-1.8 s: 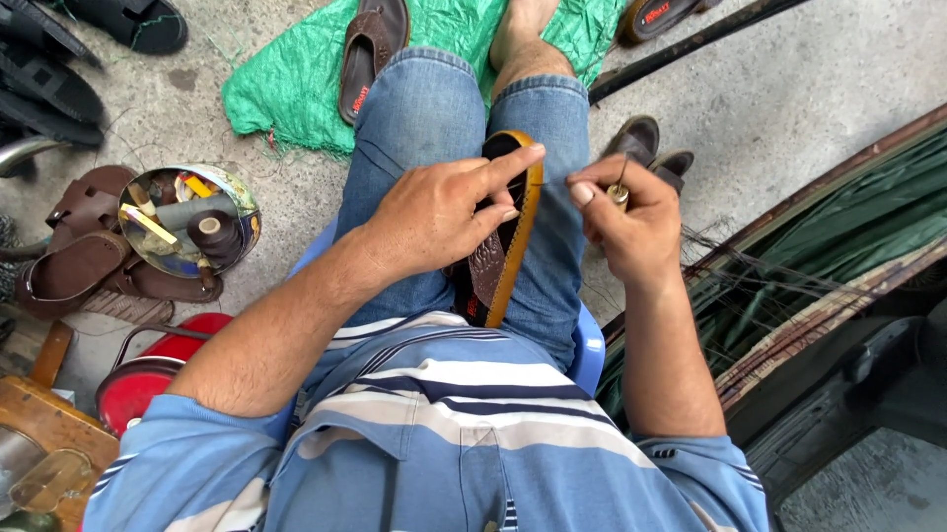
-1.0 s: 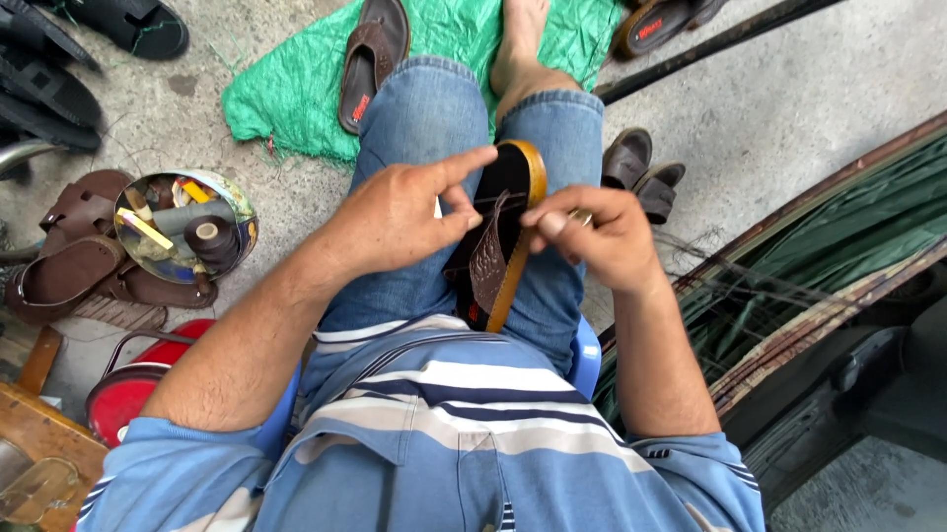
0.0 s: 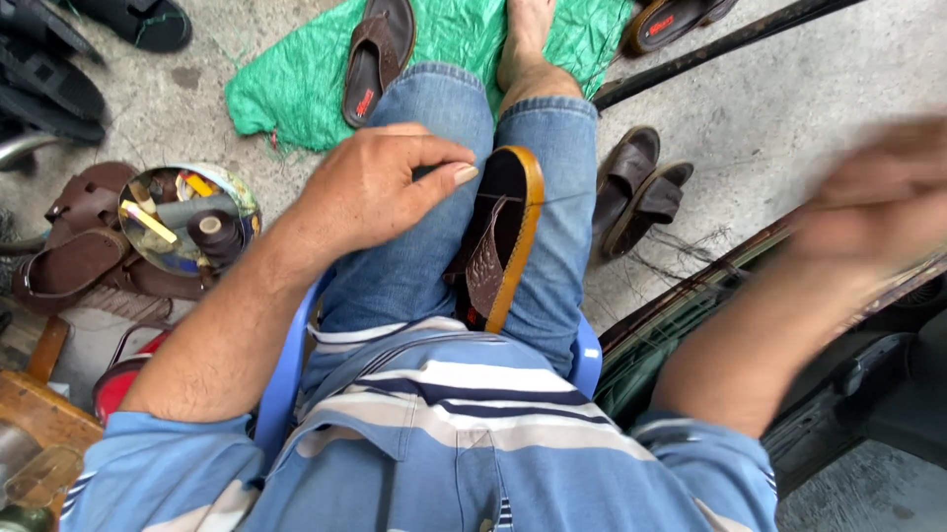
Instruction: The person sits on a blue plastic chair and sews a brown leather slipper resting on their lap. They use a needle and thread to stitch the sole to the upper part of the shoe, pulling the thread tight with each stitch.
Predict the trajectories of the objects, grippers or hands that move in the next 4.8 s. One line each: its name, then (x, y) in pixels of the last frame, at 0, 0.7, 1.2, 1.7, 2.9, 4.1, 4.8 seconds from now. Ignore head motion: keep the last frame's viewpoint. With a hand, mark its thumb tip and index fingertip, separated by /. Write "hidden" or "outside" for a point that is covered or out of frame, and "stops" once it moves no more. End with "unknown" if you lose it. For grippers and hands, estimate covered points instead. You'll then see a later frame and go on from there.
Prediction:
brown leather slipper with tan sole: (499, 241) (503, 250) (500, 255) (503, 258) (521, 258) (496, 258) (491, 253)
brass-handled stitching awl: (866, 195) (599, 209) (620, 199) (581, 204) (573, 208) (594, 218) (833, 135)
dark sewing thread: (562, 198) (536, 204) (533, 174) (396, 142) hidden (501, 210) (550, 202)
left hand: (467, 175)/(478, 164) (507, 227)/(516, 187) (448, 162)/(464, 164) (527, 237)/(525, 197) (516, 223)/(525, 217) (487, 229)/(517, 154) (466, 218)/(470, 211)
right hand: (864, 166)/(830, 161) (550, 210)/(545, 198) (591, 239)/(575, 175) (593, 213)/(546, 197) (567, 218)/(550, 204) (562, 237)/(556, 229) (810, 122)/(814, 71)

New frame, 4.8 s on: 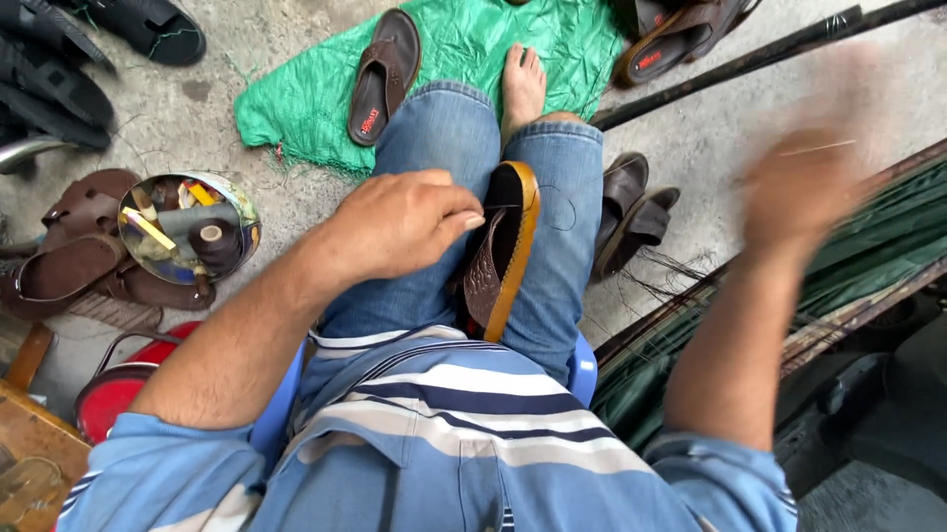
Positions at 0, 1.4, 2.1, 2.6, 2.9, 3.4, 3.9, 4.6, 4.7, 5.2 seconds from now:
brass-handled stitching awl: (817, 148) (630, 181) (587, 183) (567, 190) (563, 194) (569, 194) (616, 199) (872, 150) (815, 159) (590, 196)
dark sewing thread: (556, 204) hidden (398, 166) (390, 205) (427, 201) (489, 195) (553, 189) (556, 189) (558, 185) (531, 194)
left hand: (478, 216)/(480, 211) (490, 198)/(504, 203) (522, 213)/(515, 202) (524, 209)/(525, 207) (503, 219)/(503, 212) (507, 199)/(534, 159) (508, 216)/(540, 177) (485, 193)/(493, 192) (485, 211)/(492, 201) (505, 222)/(510, 179)
right hand: (795, 136)/(798, 89) (624, 203)/(602, 166) (584, 202)/(540, 187) (565, 199)/(538, 189) (560, 201)/(538, 189) (561, 211)/(541, 188) (562, 207)/(567, 198) (880, 71)/(867, 86) (783, 95)/(782, 90) (546, 195)/(549, 192)

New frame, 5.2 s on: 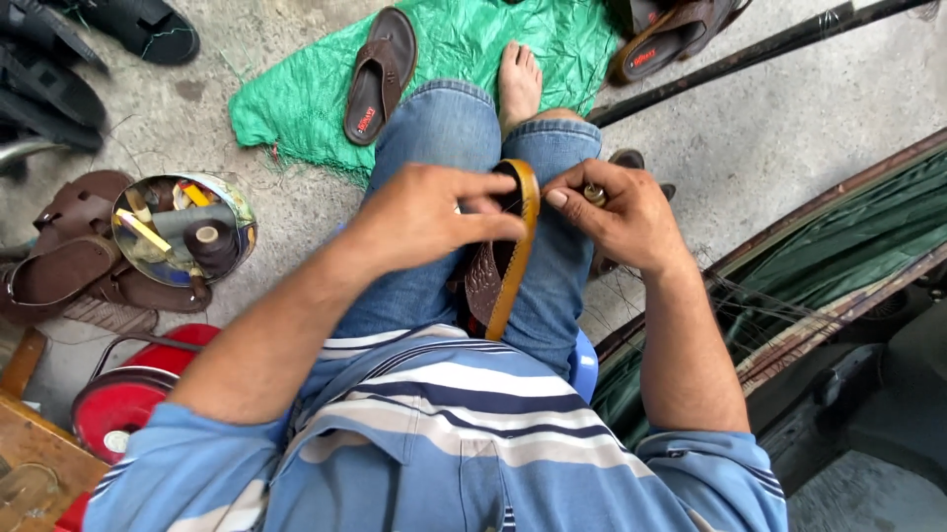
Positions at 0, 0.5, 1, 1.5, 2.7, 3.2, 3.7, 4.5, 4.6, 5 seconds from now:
brown leather slipper with tan sole: (497, 251) (504, 249) (518, 226) (504, 240) (533, 197) (540, 206) (514, 226) (522, 209) stops
brass-handled stitching awl: (593, 194) (586, 228) (580, 271) hidden (589, 217) (590, 225) (618, 219) (584, 221) (584, 217) (571, 214)
dark sewing thread: (536, 192) (528, 203) (520, 214) (512, 225) (410, 201) (487, 202) (573, 204) (392, 212) stops
left hand: (511, 219)/(515, 177) (523, 241)/(513, 162) (531, 261)/(533, 212) (257, 134)/(243, 133) (548, 222)/(556, 214) (546, 228)/(560, 219) (534, 219)/(567, 199) (521, 226)/(515, 212) (527, 224)/(521, 211) (522, 216)/(514, 196)
right hand: (550, 193)/(552, 190) (540, 211)/(541, 200) (546, 255)/(550, 246) (644, 237)/(632, 191) (587, 226)/(573, 213) (586, 227)/(566, 215) (617, 245)/(594, 223) (589, 240)/(556, 217) (591, 238)/(560, 214) (571, 224)/(559, 213)

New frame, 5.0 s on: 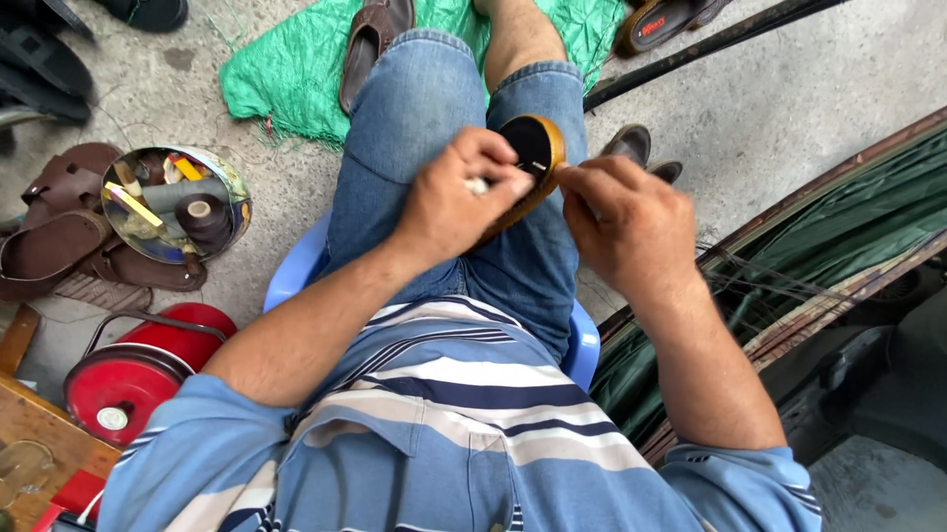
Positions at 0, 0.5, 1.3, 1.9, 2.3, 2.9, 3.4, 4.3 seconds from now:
brown leather slipper with tan sole: (524, 170) (517, 189) (508, 188) (505, 188) (512, 183) (511, 176) (508, 186) (535, 160)
brass-handled stitching awl: (574, 174) (676, 181) (601, 229) (860, 168) (604, 184) (622, 169) (586, 179) (597, 177)
dark sewing thread: (382, 174) (604, 171) (511, 182) (516, 177) (529, 171) (518, 174) (510, 175) (410, 123)
left hand: (521, 179)/(512, 156) (538, 173)/(569, 145) (483, 212)/(501, 133) (488, 201)/(498, 178) (471, 241)/(483, 230) (506, 174)/(511, 167) (514, 193)/(511, 148) (535, 178)/(538, 172)
right hand: (574, 186)/(561, 174) (678, 210)/(639, 161) (541, 225)/(536, 215) (821, 148)/(798, 180) (556, 185)/(559, 183) (591, 186)/(584, 161) (592, 190)/(549, 166) (588, 186)/(576, 171)

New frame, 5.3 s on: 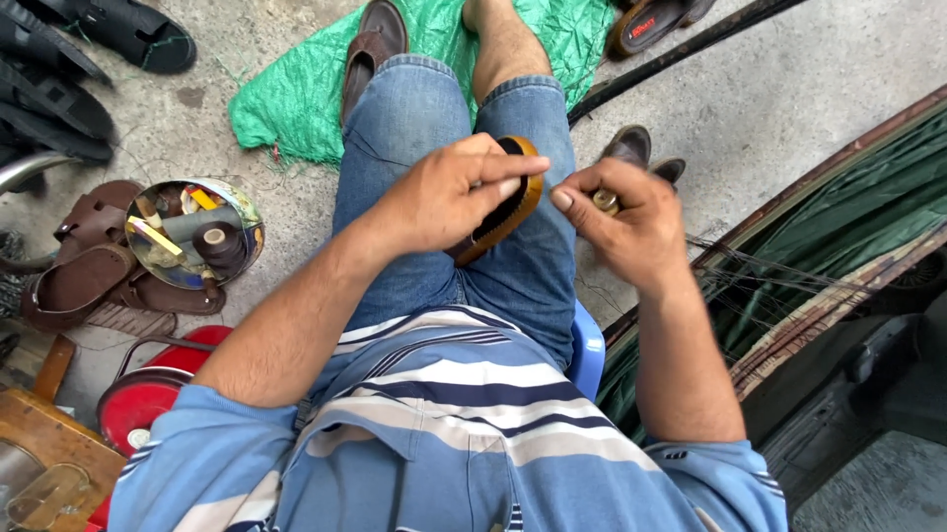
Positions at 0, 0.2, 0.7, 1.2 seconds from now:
brown leather slipper with tan sole: (503, 204) (499, 195) (485, 198) (482, 199)
brass-handled stitching awl: (604, 199) (599, 189) (534, 202) (571, 189)
dark sewing thread: (547, 180) (547, 179) (488, 185) (494, 187)
left hand: (508, 183)/(545, 157) (499, 213)/(528, 152) (480, 201)/(489, 130) (461, 219)/(472, 220)
right hand: (553, 190)/(558, 184) (559, 184)/(560, 192) (504, 198)/(498, 181) (542, 192)/(542, 153)

